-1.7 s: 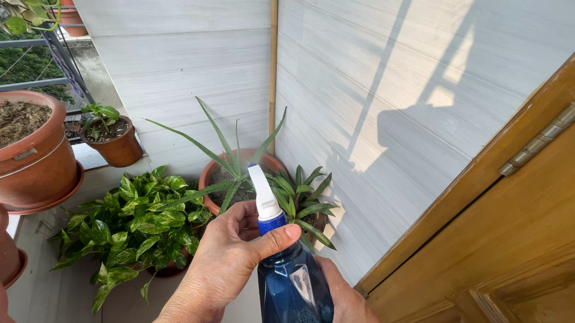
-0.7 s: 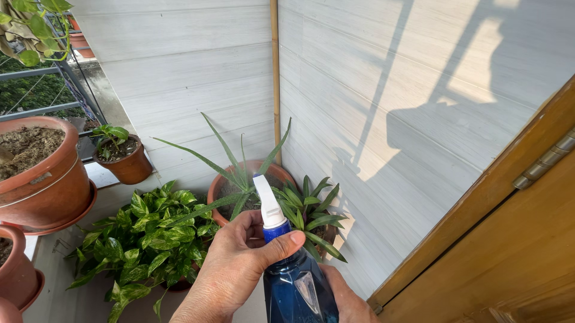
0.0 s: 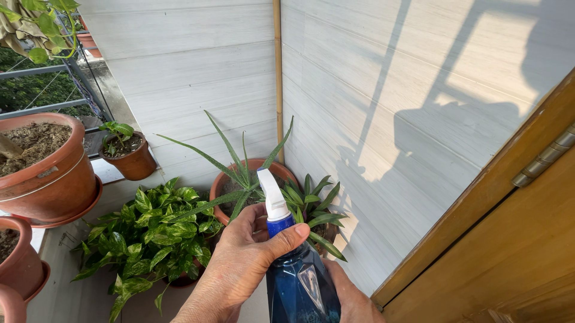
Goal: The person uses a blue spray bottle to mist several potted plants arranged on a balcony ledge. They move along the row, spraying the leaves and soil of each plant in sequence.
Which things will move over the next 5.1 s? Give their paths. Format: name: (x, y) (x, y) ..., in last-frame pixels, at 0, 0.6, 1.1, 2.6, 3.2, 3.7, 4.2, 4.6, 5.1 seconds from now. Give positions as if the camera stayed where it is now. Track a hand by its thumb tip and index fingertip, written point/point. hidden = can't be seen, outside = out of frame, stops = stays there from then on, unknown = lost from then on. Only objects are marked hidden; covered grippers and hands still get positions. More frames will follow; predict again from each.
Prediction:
left hand: (304, 216)/(279, 215) (305, 217)/(277, 216) (307, 221)/(283, 220) (306, 226)/(279, 223) (317, 219)/(287, 217) (314, 220)/(282, 216) stops
right hand: (307, 307)/(316, 256) (307, 308)/(312, 257) (310, 309)/(317, 256) (307, 322)/(311, 259) stops

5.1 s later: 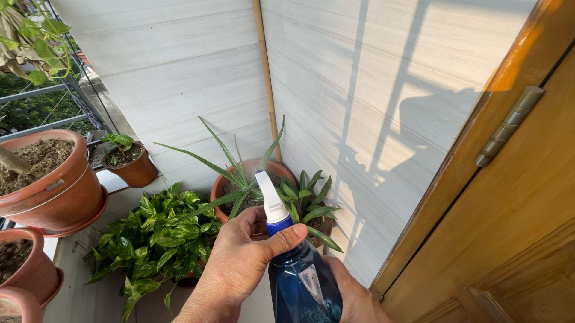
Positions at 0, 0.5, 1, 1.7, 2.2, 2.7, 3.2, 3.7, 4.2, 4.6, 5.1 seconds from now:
blue spray bottle with white nozzle: (293, 258) (293, 258) (292, 260) (302, 252) (306, 253) (307, 255) (303, 256) (300, 263) (342, 278) (373, 314) outside
left hand: (306, 218)/(283, 219) (305, 219)/(280, 217) (305, 220)/(285, 222) (318, 213)/(296, 212) (325, 214)/(292, 207) (322, 220)/(295, 210) (317, 220)/(294, 215) (315, 224)/(290, 220) (356, 245)/(330, 235) (390, 277)/(357, 252) (412, 308)/(379, 285)
right hand: (311, 318)/(315, 254) (309, 311)/(313, 256) (308, 319)/(312, 259) (293, 315)/(311, 249) (298, 320)/(317, 252) (306, 322)/(317, 250) (310, 318)/(318, 250) outside/(318, 259) outside/(355, 277) outside/(389, 309) outside

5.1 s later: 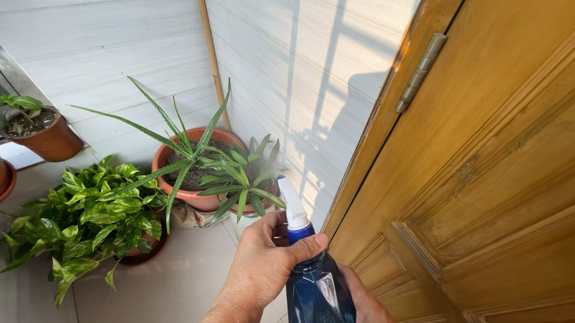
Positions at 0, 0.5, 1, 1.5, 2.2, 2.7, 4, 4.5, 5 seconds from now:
blue spray bottle with white nozzle: (312, 266) (320, 279) (328, 282) (330, 279) (339, 285) (337, 288) (295, 312) (176, 307) (138, 271)
left hand: (327, 235)/(305, 224) (338, 252)/(306, 231) (355, 259)/(327, 242) (359, 255)/(326, 237) (371, 261)/(337, 242) (369, 262)/(334, 245) (302, 284)/(270, 263) (156, 267)/(153, 266) (112, 232)/(107, 232)
right hand: (320, 316)/(321, 260) outside/(333, 261) outside/(344, 259) outside/(346, 255) outside/(344, 262) outside/(352, 262) outside/(300, 288) outside/(200, 276) outside/(169, 251)

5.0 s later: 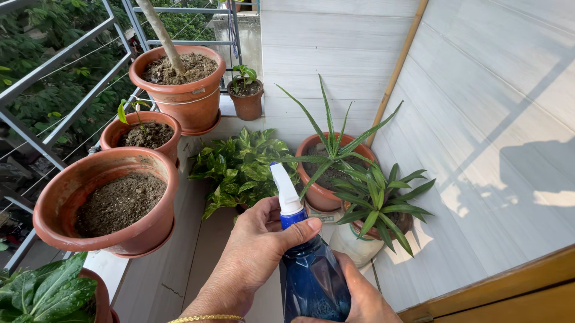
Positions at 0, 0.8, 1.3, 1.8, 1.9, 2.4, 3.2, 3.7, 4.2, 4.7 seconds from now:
blue spray bottle with white nozzle: (305, 254) (310, 229) (328, 223) (325, 227) (324, 226) (315, 229) (322, 205) (321, 195) (330, 192) (363, 171)
left hand: (321, 219)/(300, 208) (322, 196)/(307, 188) (343, 185)/(321, 181) (341, 187)/(319, 187) (337, 188)/(314, 187) (329, 190)/(308, 188) (349, 212)/(329, 196) (347, 225)/(321, 186) (360, 220)/(323, 174) (313, 179)/(311, 177)
right hand: (300, 315)/(317, 246) (301, 283)/(317, 222) (325, 275)/(332, 220) (337, 274)/(333, 226) (336, 272)/(331, 225) (327, 272)/(323, 226) (316, 259)/(327, 208) (303, 160)/(302, 137) (304, 155)/(304, 147) (346, 127)/(334, 130)

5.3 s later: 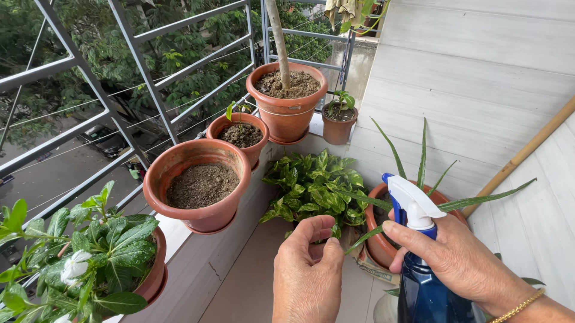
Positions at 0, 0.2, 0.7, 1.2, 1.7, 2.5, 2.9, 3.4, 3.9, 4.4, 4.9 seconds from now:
blue spray bottle with white nozzle: (424, 267) (415, 263) (425, 269) (423, 277) (419, 278) (432, 256) (423, 253) (429, 246) (438, 252) (433, 259) (422, 259)
left hand: (335, 235)/(329, 219) (338, 237)/(330, 218) (336, 251)/(333, 229) (337, 256)/(332, 233) (334, 257)/(330, 235) (332, 254)/(327, 233) (330, 253)/(325, 231) (330, 251)/(325, 230) (328, 251)/(324, 231) (326, 251)/(322, 231) (323, 250)/(320, 230)
right hand: (390, 223)/(395, 222) (383, 222)/(387, 214) (396, 223)/(399, 230) (393, 232)/(398, 240) (385, 233)/(391, 242) (404, 210)/(408, 223) (391, 208)/(391, 213) (399, 201)/(399, 207) (410, 208)/(414, 215) (399, 216)/(405, 222) (385, 221)/(383, 215)

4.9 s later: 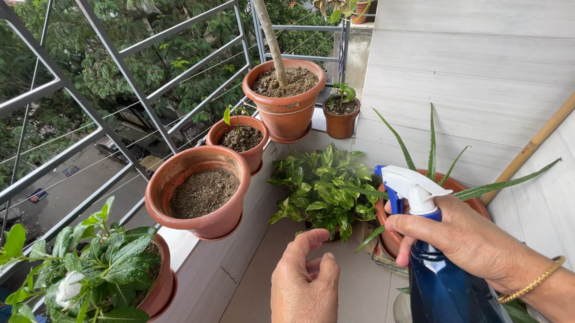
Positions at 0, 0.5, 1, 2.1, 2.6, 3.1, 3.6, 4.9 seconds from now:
blue spray bottle with white nozzle: (434, 256) (451, 242) (448, 261) (422, 257) (431, 255) (432, 258) (418, 280) (415, 291)
right hand: (391, 219)/(390, 212) (421, 199)/(426, 208) (406, 225)/(412, 224) (394, 216)/(397, 217) (405, 213)/(409, 214) (405, 214)/(407, 212) (394, 239)/(400, 228) (393, 251)/(396, 234)

